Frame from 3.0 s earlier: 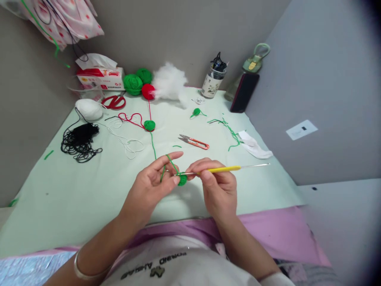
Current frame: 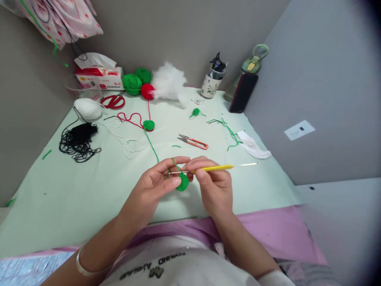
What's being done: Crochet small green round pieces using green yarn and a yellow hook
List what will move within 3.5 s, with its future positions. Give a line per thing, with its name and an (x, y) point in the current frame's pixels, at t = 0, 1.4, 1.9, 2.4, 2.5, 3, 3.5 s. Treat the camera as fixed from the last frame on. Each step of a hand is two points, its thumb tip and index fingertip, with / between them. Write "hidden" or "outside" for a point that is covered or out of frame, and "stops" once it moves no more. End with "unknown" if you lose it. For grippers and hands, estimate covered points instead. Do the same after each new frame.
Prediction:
yellow-handled crochet hook: (214, 168) (226, 220) (204, 224) (228, 178) (232, 187) (225, 174) (219, 178)
green round crochet piece in progress: (182, 182) (176, 179) (179, 177) (173, 180) (172, 178) (177, 184) (184, 181)
left hand: (181, 175)/(186, 160) (178, 179)/(183, 158) (183, 177)/(182, 154) (176, 173)/(182, 158) (175, 175)/(180, 158) (179, 178)/(184, 160) (187, 174)/(183, 151)
right hand: (198, 168)/(190, 169) (195, 193)/(182, 192) (186, 186)/(175, 188) (206, 176)/(196, 174) (204, 180)/(195, 178) (200, 175)/(190, 176) (195, 173)/(185, 170)

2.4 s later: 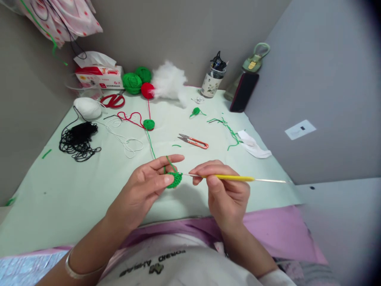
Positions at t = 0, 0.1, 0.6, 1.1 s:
yellow-handled crochet hook: (231, 178) (235, 187) (227, 174) (222, 178)
green round crochet piece in progress: (174, 180) (173, 178) (179, 184) (185, 181)
left hand: (177, 173)/(183, 157) (176, 175)/(181, 158) (180, 178)/(186, 160) (188, 174)/(184, 150)
right hand: (208, 176)/(198, 174) (206, 180)/(197, 178) (202, 175)/(192, 176) (197, 173)/(186, 170)

